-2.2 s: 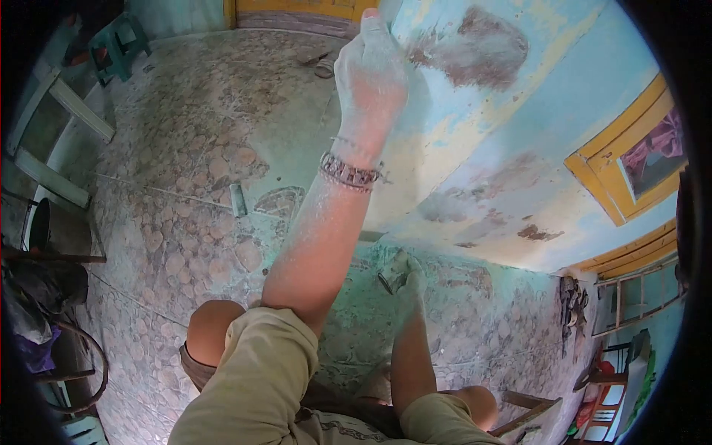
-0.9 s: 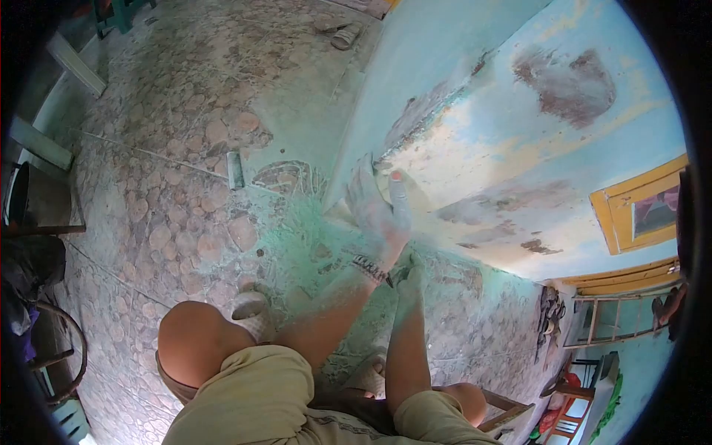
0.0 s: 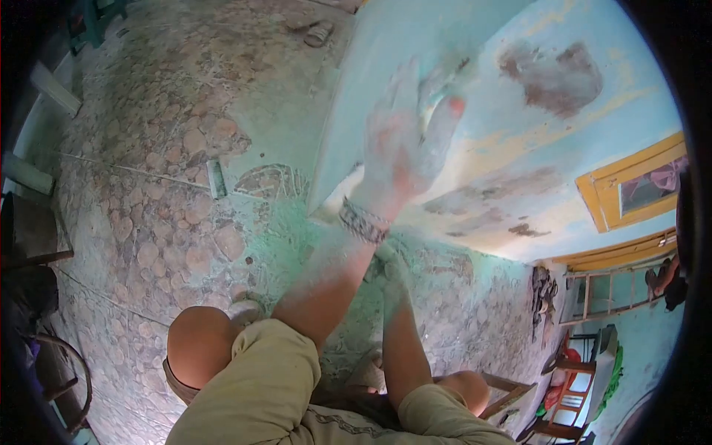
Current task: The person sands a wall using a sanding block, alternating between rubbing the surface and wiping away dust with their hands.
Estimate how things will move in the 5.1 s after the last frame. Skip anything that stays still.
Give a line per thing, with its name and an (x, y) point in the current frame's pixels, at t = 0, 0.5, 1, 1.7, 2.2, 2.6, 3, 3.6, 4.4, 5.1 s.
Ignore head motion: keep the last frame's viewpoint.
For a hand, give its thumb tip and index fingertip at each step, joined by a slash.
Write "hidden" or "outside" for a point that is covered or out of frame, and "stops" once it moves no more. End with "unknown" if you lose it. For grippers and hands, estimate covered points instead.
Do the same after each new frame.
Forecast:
folded gray sandpaper pad: (376, 267) (383, 263) (402, 256) (424, 254) (441, 257) (457, 254) (484, 245) (489, 249) (490, 248) (495, 240)
left hand: (446, 102)/(412, 76) (346, 116)/(364, 122) (321, 227)/(325, 233) (419, 249)/(414, 256) (437, 251)/(432, 253) (453, 253)/(447, 255) (432, 259)/(421, 255) (488, 293)/(480, 277) (520, 269)/(512, 265) (467, 277)/(460, 266)
right hand: (380, 247)/(378, 247) (393, 249)/(386, 242) (413, 250)/(410, 244) (436, 250)/(435, 247) (457, 265)/(453, 262) (461, 251)/(460, 246) (485, 245)/(488, 247) (499, 250)/(496, 242) (504, 245)/(497, 246) (492, 233)/(497, 238)

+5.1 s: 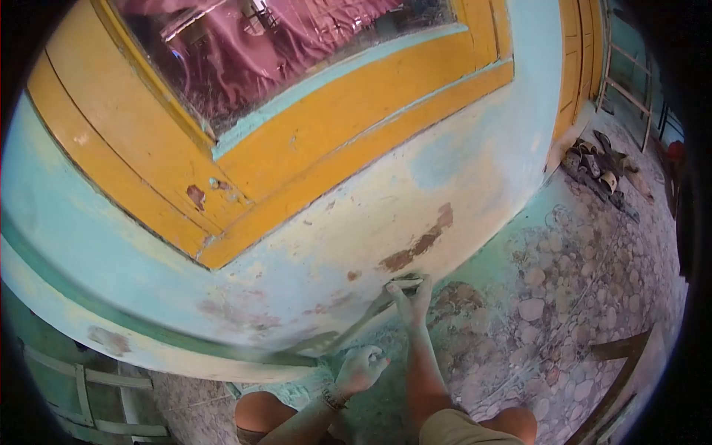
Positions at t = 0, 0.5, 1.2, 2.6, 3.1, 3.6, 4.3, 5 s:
folded gray sandpaper pad: (407, 285) (415, 285) (432, 272) (435, 268) (429, 267) (436, 262) (383, 286) (386, 288)
left hand: (387, 362)/(378, 353) (380, 359)/(372, 353) (383, 363)/(377, 358) (358, 371)/(355, 363) (348, 372)/(342, 365) (363, 377)/(363, 367) (350, 357)/(345, 355) (333, 361)/(330, 354)
right hand: (391, 286)/(408, 279) (397, 287)/(416, 279) (423, 263)/(438, 261) (437, 261)/(439, 263) (431, 258)/(437, 264) (431, 259)/(435, 267) (371, 284)/(388, 279) (367, 283)/(389, 281)

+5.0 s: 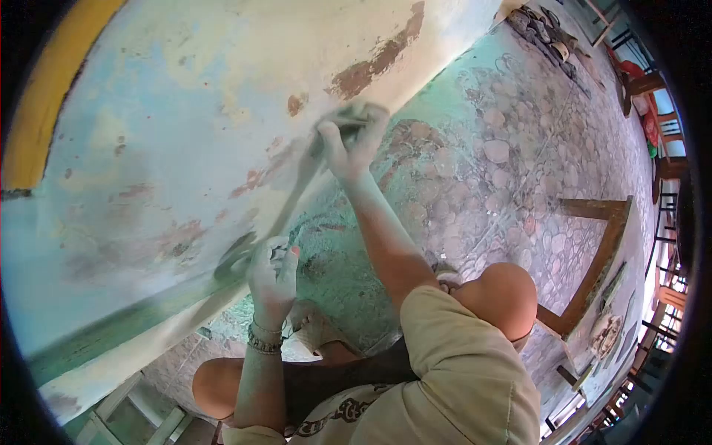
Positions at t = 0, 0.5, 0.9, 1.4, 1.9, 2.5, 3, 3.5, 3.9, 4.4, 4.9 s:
folded gray sandpaper pad: (346, 122) (285, 110) (287, 116) (345, 126) (356, 129) (339, 97) (358, 131) (358, 125) (353, 114) (364, 123) (360, 129)
left hand: (297, 253)/(289, 245) (302, 247)/(292, 236) (292, 245)/(283, 235) (296, 239)/(287, 230) (301, 230)/(291, 220) (310, 233)/(301, 223) (312, 233)/(306, 224) (318, 236)/(307, 225) (325, 236)/(314, 225) (320, 221)/(314, 211) (335, 215)/(325, 204)
right hand: (315, 121)/(347, 112) (274, 111)/(320, 94) (275, 117)/(319, 100) (319, 124)/(352, 113) (327, 122)/(360, 118) (315, 99)/(360, 92) (323, 121)/(359, 114) (332, 122)/(360, 118) (334, 116)/(359, 110) (335, 122)/(359, 115) (336, 130)/(361, 120)

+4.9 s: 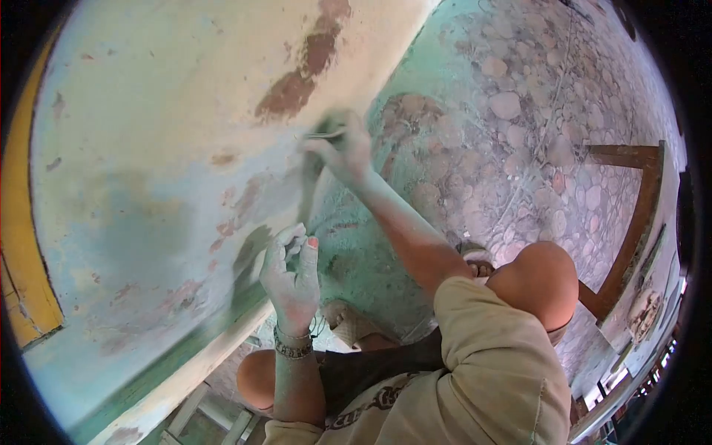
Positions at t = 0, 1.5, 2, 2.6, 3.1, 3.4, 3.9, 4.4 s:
folded gray sandpaper pad: (326, 136) (339, 114) (321, 121) (334, 108) (331, 117) (333, 127) (361, 106) (354, 114)
left hand: (312, 242)/(302, 231) (308, 266)/(296, 256) (298, 270)/(288, 260) (313, 275)/(305, 267) (324, 271)/(316, 264) (334, 274)/(326, 265) (350, 269)/(343, 259) (354, 262)/(345, 251)
right hand: (300, 146)/(323, 126) (345, 102)/(364, 104) (345, 92)/(356, 101) (360, 90)/(362, 101) (353, 99)/(360, 105) (363, 102)/(366, 106) (384, 93)/(379, 102) (377, 98)/(376, 103)

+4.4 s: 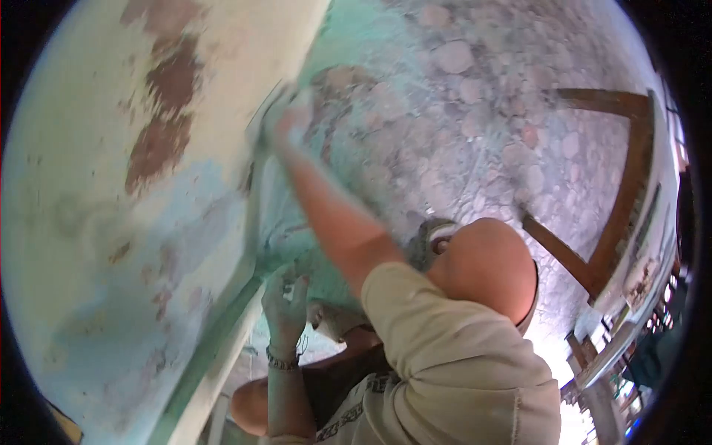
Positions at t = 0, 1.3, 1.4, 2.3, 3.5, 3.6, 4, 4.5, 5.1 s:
folded gray sandpaper pad: (270, 111) (242, 179) (236, 184) (211, 195) (238, 163) (260, 165) (250, 185) (267, 184) (248, 196)
left hand: (304, 279)/(293, 268) (293, 288)/(280, 274) (292, 272)/(281, 259) (214, 229)/(206, 199) (232, 253)/(244, 272) (248, 250)/(255, 270) (245, 264)/(241, 264) (203, 311)/(172, 328) (211, 279)/(166, 308)
right hand: (291, 87)/(293, 91) (237, 168)/(239, 148) (226, 182)/(226, 159) (204, 196)/(200, 193) (208, 147)/(213, 116) (235, 132)/(237, 111) (224, 165)/(227, 132) (242, 152)/(233, 135) (217, 177)/(221, 144)

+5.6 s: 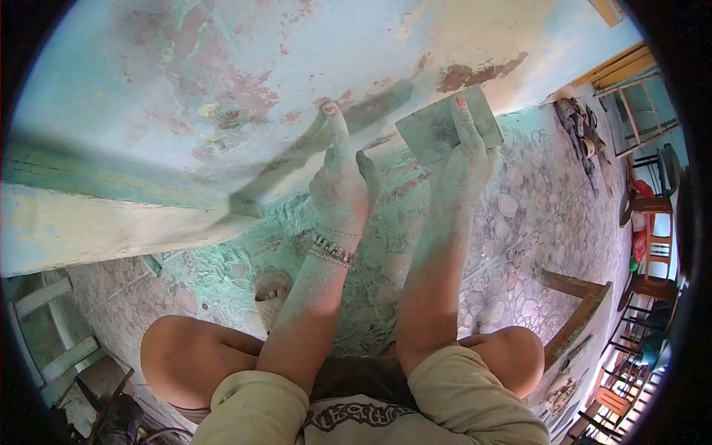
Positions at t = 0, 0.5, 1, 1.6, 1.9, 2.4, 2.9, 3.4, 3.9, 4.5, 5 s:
folded gray sandpaper pad: (446, 126) (366, 120) (338, 121) (341, 104) (347, 108) (373, 148) (403, 139) (373, 75) (378, 165) (216, 199) (137, 160)
left hand: (358, 156)/(321, 106) (359, 158)/(370, 149) (339, 140)/(352, 135) (356, 140)/(352, 133) (346, 145)/(351, 140) (384, 186)/(379, 165) (415, 176)/(413, 164) (345, 159)/(354, 154) (357, 195)/(368, 169) (213, 218)/(227, 208) (196, 224)/(213, 205)
right hand: (461, 100)/(463, 95) (345, 119)/(357, 110) (323, 121)/(340, 113) (327, 108)/(343, 109) (327, 117)/(336, 118) (359, 150)/(370, 146) (392, 140)/(400, 133) (350, 95)/(353, 61) (368, 179)/(377, 162) (211, 222)/(220, 176) (120, 184)/(139, 153)

